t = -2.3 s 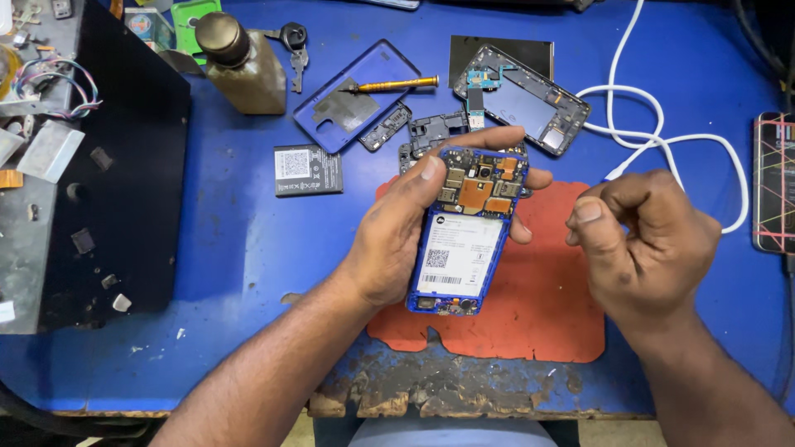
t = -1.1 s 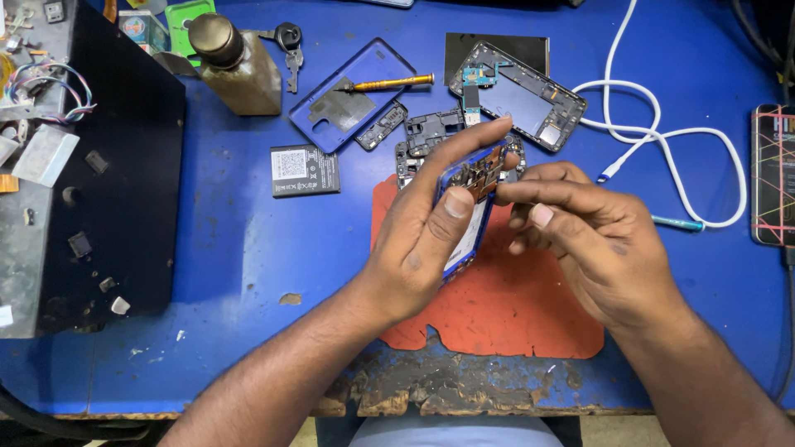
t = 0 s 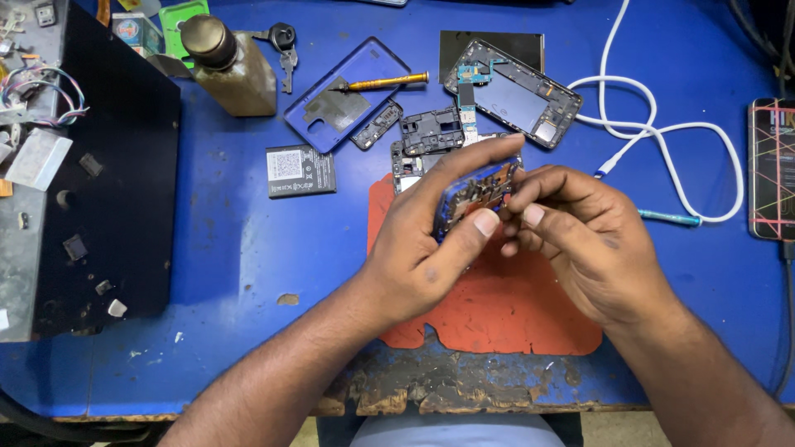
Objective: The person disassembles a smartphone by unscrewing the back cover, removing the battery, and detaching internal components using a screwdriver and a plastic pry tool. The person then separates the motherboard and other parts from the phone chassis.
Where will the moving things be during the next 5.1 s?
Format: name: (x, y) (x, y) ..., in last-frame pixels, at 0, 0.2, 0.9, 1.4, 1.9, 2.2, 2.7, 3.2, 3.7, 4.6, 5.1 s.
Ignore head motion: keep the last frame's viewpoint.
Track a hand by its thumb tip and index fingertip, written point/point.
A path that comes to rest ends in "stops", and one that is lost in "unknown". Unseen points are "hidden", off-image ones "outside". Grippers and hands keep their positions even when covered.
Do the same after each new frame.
blue smartphone chassis with white battery: (470, 217) (468, 234) (454, 230) (464, 246) (468, 258) (470, 259) (471, 259) (463, 248) (462, 249) (463, 242) (397, 179)
motherboard with copper shielding: (481, 194) (473, 185) (464, 178) (490, 189) (494, 199) (493, 198) (493, 197) (488, 198) (482, 198) (471, 193) (386, 126)
left hand: (484, 218)/(500, 152) (479, 211)/(491, 140) (414, 157)/(486, 128) (454, 180)/(507, 144) (471, 187)/(521, 171) (472, 187)/(524, 176) (472, 187)/(527, 178) (445, 169)/(517, 163) (435, 168)/(512, 157) (475, 232)/(507, 139) (397, 173)/(405, 71)
right hand: (535, 211)/(520, 203) (536, 215)/(523, 209) (499, 228)/(510, 204) (483, 238)/(487, 222) (490, 244)/(497, 228) (486, 245)/(492, 226) (487, 243)/(490, 227) (481, 249)/(476, 239) (476, 250)/(466, 233) (565, 188)/(540, 171) (656, 132)/(662, 131)

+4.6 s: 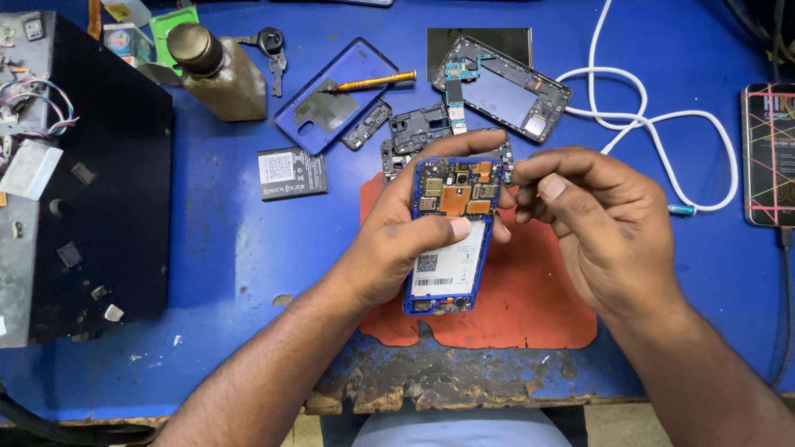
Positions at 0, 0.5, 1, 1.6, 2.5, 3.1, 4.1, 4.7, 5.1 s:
blue smartphone chassis with white battery: (451, 240) (383, 178) (473, 267) (473, 247) (449, 223) (445, 221) (457, 225) (454, 232) (455, 236)
motherboard with copper shielding: (457, 190) (370, 126) (500, 219) (485, 192) (457, 169) (440, 181) (453, 192) stops
left hand: (462, 229)/(492, 136) (382, 172)/(389, 71) (502, 254)/(531, 200) (501, 208)/(510, 186) (462, 205)/(483, 140) (385, 139)/(478, 135) (407, 157)/(491, 151) (394, 140)/(494, 153) (397, 141)/(496, 157)
right hand: (552, 183)/(527, 167) (640, 125)/(646, 124) (608, 128)/(615, 134) (317, 129)/(314, 103) (205, 1)/(225, 0) (512, 167)/(518, 144) (521, 169)/(516, 152) (518, 172)/(511, 162) (526, 175)/(516, 169)

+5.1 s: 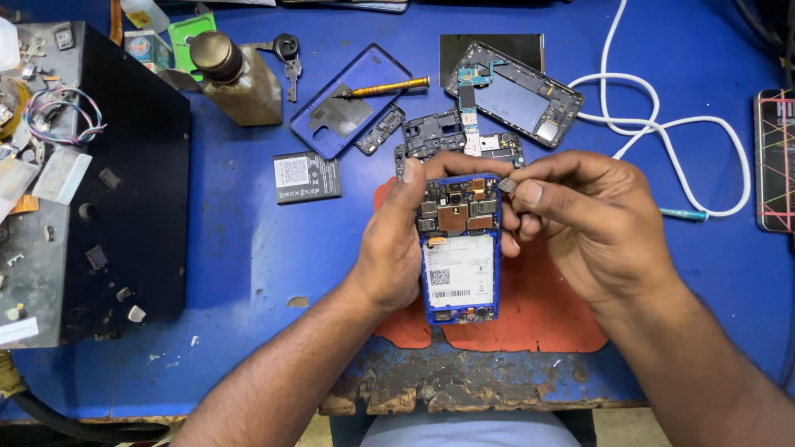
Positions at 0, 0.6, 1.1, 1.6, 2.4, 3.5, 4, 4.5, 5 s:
blue smartphone chassis with white battery: (462, 250) (458, 241) (451, 222) (461, 241) (471, 263) (465, 274) stops
motherboard with copper shielding: (457, 209) (456, 202) (443, 185) (463, 198) (483, 226) (496, 269) stops
small flat gray pry tool: (507, 185) (505, 176) (501, 181) (495, 191) (508, 214) (520, 243) (511, 244) stops
left hand: (405, 156)/(503, 170) (400, 152)/(493, 163) (386, 145)/(478, 130) (390, 152)/(494, 143) (427, 170)/(511, 161) (479, 317)/(467, 236) (464, 313)/(463, 242) (463, 306)/(459, 250) (463, 303)/(463, 249)
right hand: (534, 188)/(524, 182) (527, 188)/(522, 165) (516, 188)/(516, 169) (508, 206)/(514, 184) (519, 211)/(525, 195) (544, 248)/(533, 229) (530, 252)/(519, 234) (516, 249)/(520, 237) (516, 257)/(522, 250)

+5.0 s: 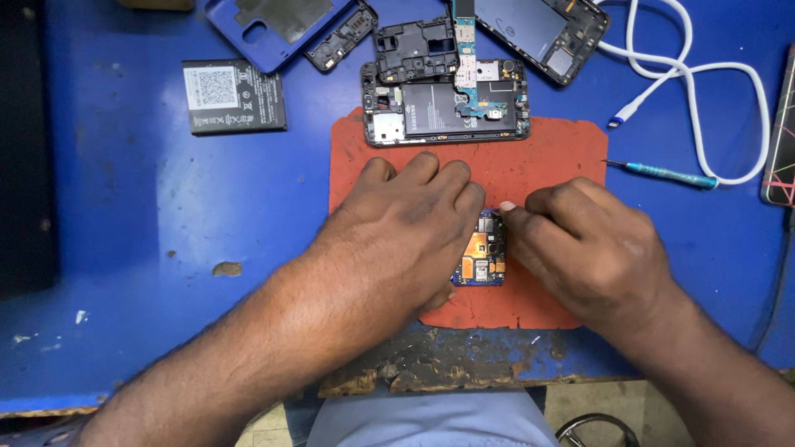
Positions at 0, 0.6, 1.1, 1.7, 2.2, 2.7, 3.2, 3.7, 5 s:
blue smartphone chassis with white battery: (456, 263) (456, 263) (456, 263) (470, 262) (477, 260) (477, 260) (477, 260) (477, 260) (446, 241)
motherboard with copper shielding: (482, 250) (482, 250) (482, 250) (497, 252) (501, 252) (501, 252) (501, 252) (501, 253) (511, 263)
small flat gray pry tool: (499, 212) (506, 207) (505, 203) (522, 209) (526, 222) (529, 221) (528, 221) (526, 220) (535, 204)
left hand: (439, 286)/(447, 220) (442, 288)/(452, 215) (437, 284)/(450, 215) (439, 249)/(463, 225) (452, 243)/(471, 223) (451, 246)/(473, 222) (450, 254)/(474, 221) (458, 243)/(475, 219) (497, 267)/(510, 227)
right hand: (509, 230)/(521, 226) (527, 210)/(517, 197) (515, 202)/(509, 187) (534, 200)/(526, 194) (553, 222)/(541, 216) (559, 220)/(542, 215) (567, 220)/(542, 212) (543, 214)/(531, 210) (548, 205)/(548, 194)

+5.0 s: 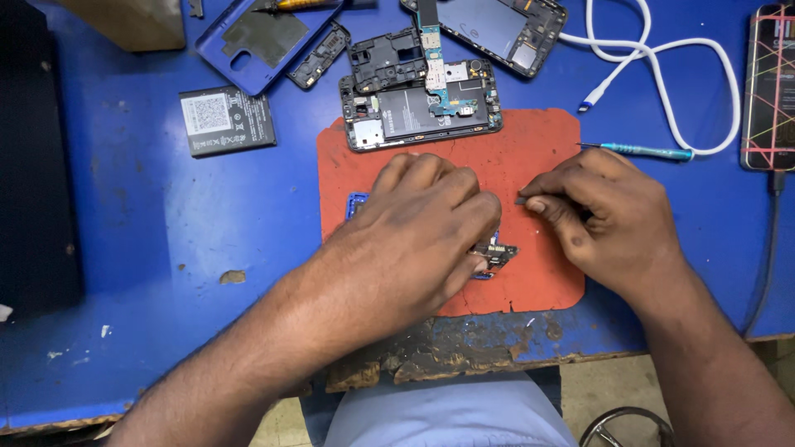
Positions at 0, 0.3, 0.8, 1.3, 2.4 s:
motherboard with copper shielding: (492, 255) (499, 243) (345, 20) (248, 8) (265, 44)
left hand: (479, 260)/(487, 220) (487, 240)/(480, 221) (310, 7)/outside outside (411, 280)/(431, 196)

